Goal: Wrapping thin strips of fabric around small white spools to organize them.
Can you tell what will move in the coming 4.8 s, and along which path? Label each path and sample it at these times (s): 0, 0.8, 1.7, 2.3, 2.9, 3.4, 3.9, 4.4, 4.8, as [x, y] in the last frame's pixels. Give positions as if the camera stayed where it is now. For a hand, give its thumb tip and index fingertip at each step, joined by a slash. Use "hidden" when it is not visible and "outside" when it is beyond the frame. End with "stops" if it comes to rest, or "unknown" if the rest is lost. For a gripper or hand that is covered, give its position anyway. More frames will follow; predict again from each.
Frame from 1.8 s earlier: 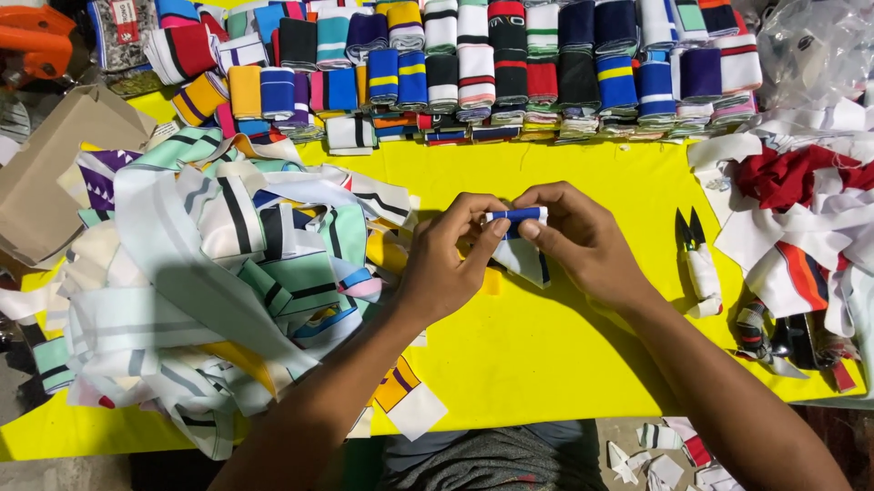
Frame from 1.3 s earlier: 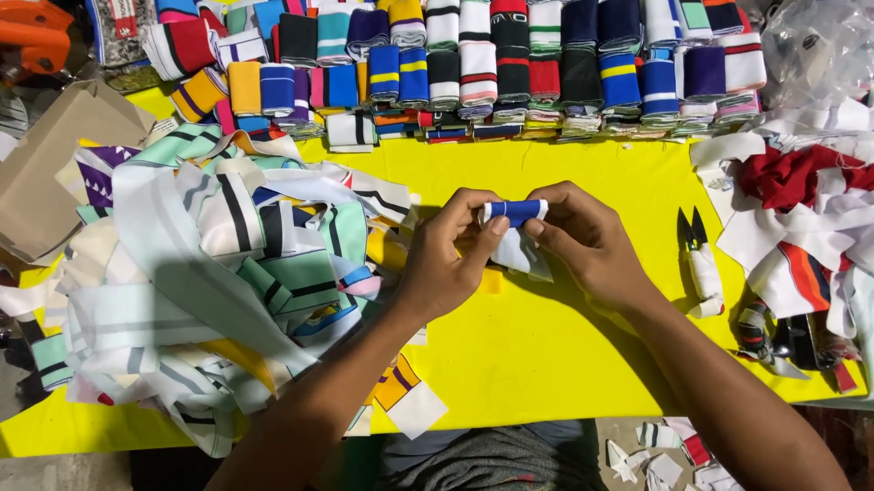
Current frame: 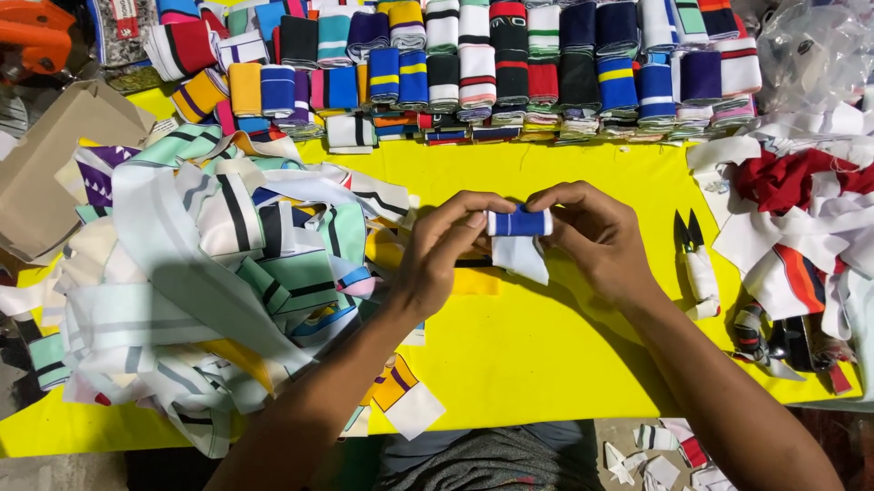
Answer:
left hand: [477, 220]/[508, 206] [512, 242]/[505, 192] [488, 222]/[501, 207] [498, 232]/[499, 199] [499, 224]/[502, 198] [473, 219]/[486, 203] [497, 232]/[496, 210] stops
right hand: [548, 222]/[535, 203] [525, 227]/[513, 210] [535, 228]/[527, 207] [527, 229]/[515, 212] [537, 220]/[532, 197] [534, 227]/[523, 209] [520, 229]/[513, 208] stops

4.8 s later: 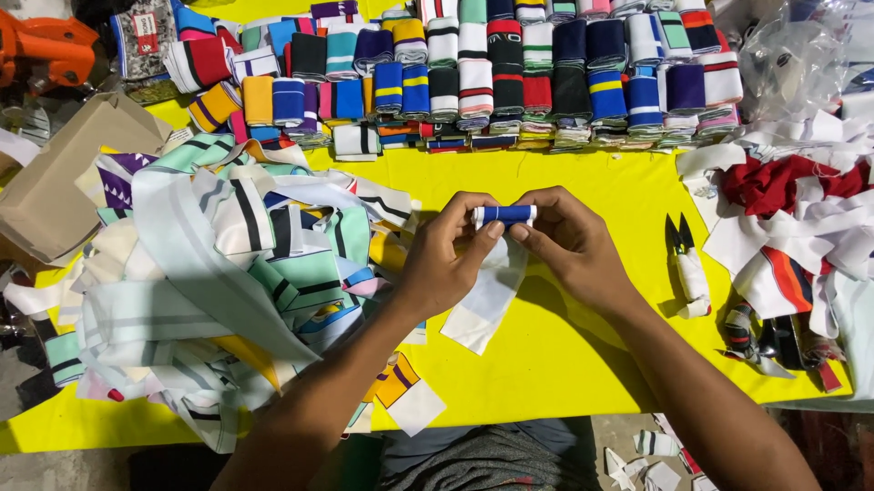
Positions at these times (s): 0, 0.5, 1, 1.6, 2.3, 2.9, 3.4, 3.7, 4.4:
right hand: [521, 233]/[513, 210] [529, 229]/[521, 205] [528, 228]/[512, 202] [519, 233]/[509, 212] [538, 228]/[525, 205] [515, 231]/[503, 214] [513, 235]/[503, 216] [520, 229]/[512, 212] [538, 234]/[519, 211]

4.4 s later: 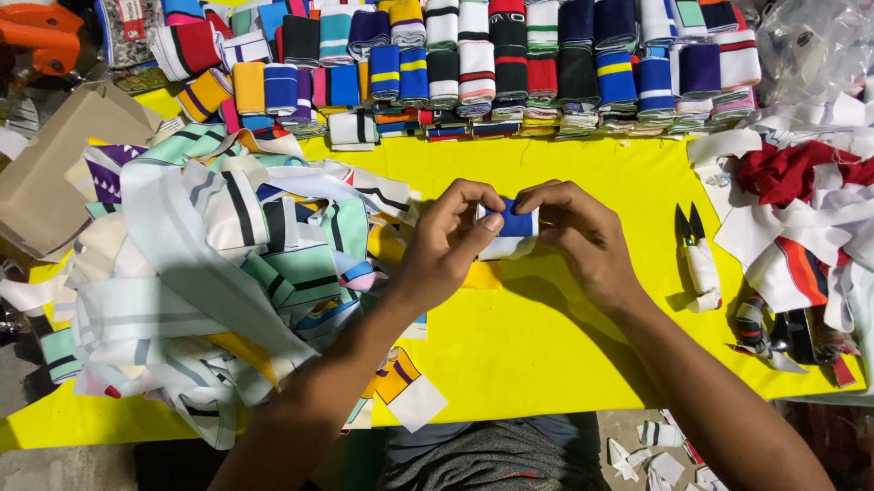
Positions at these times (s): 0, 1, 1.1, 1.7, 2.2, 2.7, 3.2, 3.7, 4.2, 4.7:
blue fabric strip with white stripes: [509, 222] [510, 207] [509, 205] [507, 214] [506, 210] [506, 208] [505, 215] [501, 204] [472, 189] [386, 150]
left hand: [493, 223]/[498, 210] [492, 219]/[495, 200] [491, 219]/[495, 199] [494, 226]/[496, 204] [497, 222]/[496, 198] [502, 223]/[497, 197] [498, 217]/[492, 191] [491, 210]/[489, 194] [459, 189]/[459, 181] [338, 148]/[320, 118]
right hand: [543, 226]/[523, 202] [527, 219]/[522, 194] [527, 219]/[521, 195] [548, 215]/[526, 183] [524, 219]/[520, 196] [521, 225]/[514, 201] [527, 226]/[516, 209] [526, 214]/[520, 205] [503, 200]/[494, 189] [412, 161]/[406, 149]

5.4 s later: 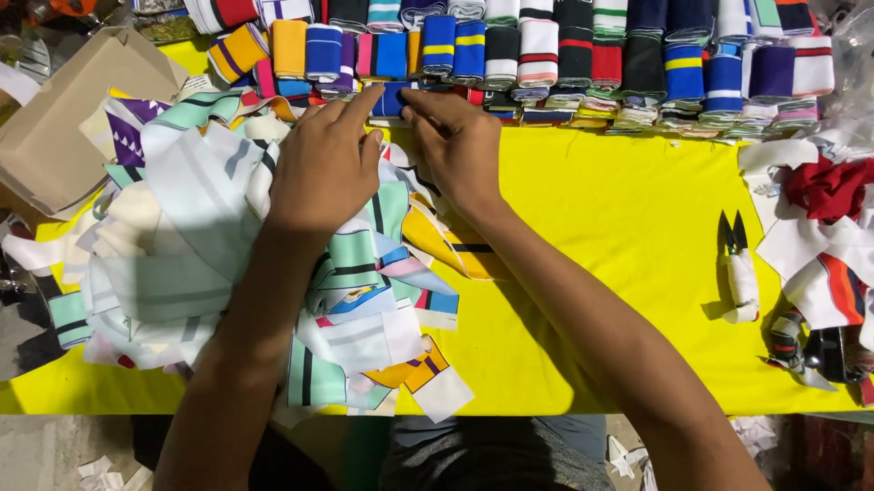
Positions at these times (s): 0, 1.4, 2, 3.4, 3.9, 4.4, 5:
white fabric strip with black stripe: hidden [424, 180] [607, 230] [677, 265] [795, 278] [737, 246] [634, 268]
tangled pile of multicolored fabric strips: [253, 252] [253, 252] [269, 251] [313, 259] [283, 262] [283, 256] [321, 265]
left hand: [377, 136]/[377, 83] [394, 166]/[398, 144] [407, 192]/[401, 155] [534, 261]/[546, 191] [388, 202]/[390, 200] [340, 211]/[342, 193] [415, 182]/[443, 158]
right hand: [409, 114]/[407, 87] [454, 184]/[438, 178] [793, 229]/[757, 275] [655, 249]/[632, 226] outside/[859, 223] outside [607, 295]/[596, 248]

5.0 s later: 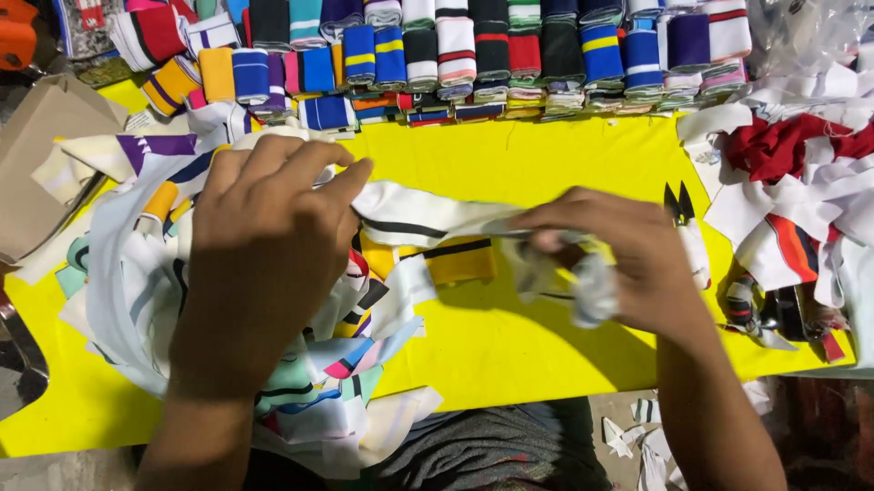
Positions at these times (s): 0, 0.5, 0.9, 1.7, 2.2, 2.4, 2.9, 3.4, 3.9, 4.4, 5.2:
white fabric strip with black stripe: [546, 248] [631, 240] [543, 243] [496, 262] [501, 262] [502, 263] [510, 228] [498, 227] [488, 223] [476, 217] [523, 221]
tangled pile of multicolored fabric strips: [223, 280] [224, 282] [235, 278] [193, 276] stops
left hand: [338, 187]/[362, 161] [573, 245]/[694, 207] [407, 241]/[399, 208] [543, 300]/[548, 280] unknown
right hand: [541, 278]/[528, 232] [520, 249]/[518, 210] [562, 231]/[554, 218] [518, 245]/[488, 224] [506, 239]/[486, 218] [532, 244]/[492, 216] [542, 182]/[521, 205] [558, 174]/[541, 168] [524, 210]/[522, 158] [496, 233]/[499, 229] [589, 181]/[592, 163]

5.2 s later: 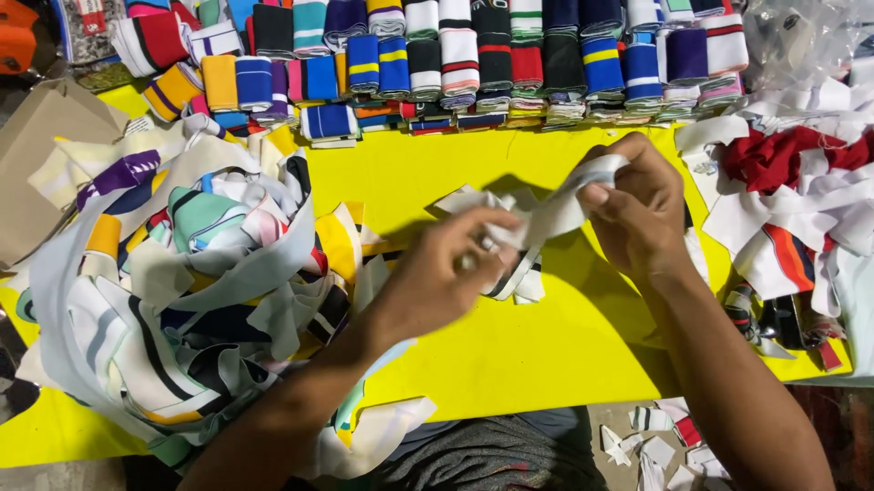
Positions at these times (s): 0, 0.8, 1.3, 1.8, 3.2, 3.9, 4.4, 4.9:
white fabric strip with black stripe: [526, 232] [523, 255] [510, 263] [500, 263] stops
left hand: [502, 256]/[516, 221] [511, 267]/[499, 268] [516, 258]/[506, 210] [494, 224]/[500, 211] [484, 222]/[484, 201] [485, 224]/[494, 208] [470, 216]/[489, 205] [498, 235]/[490, 175]
right hand: [590, 192]/[593, 174] [585, 201]/[580, 182] [528, 233]/[532, 200] [512, 234]/[510, 194] [521, 220]/[512, 203] [523, 219]/[509, 194] [530, 209]/[518, 200] [524, 213]/[513, 200]

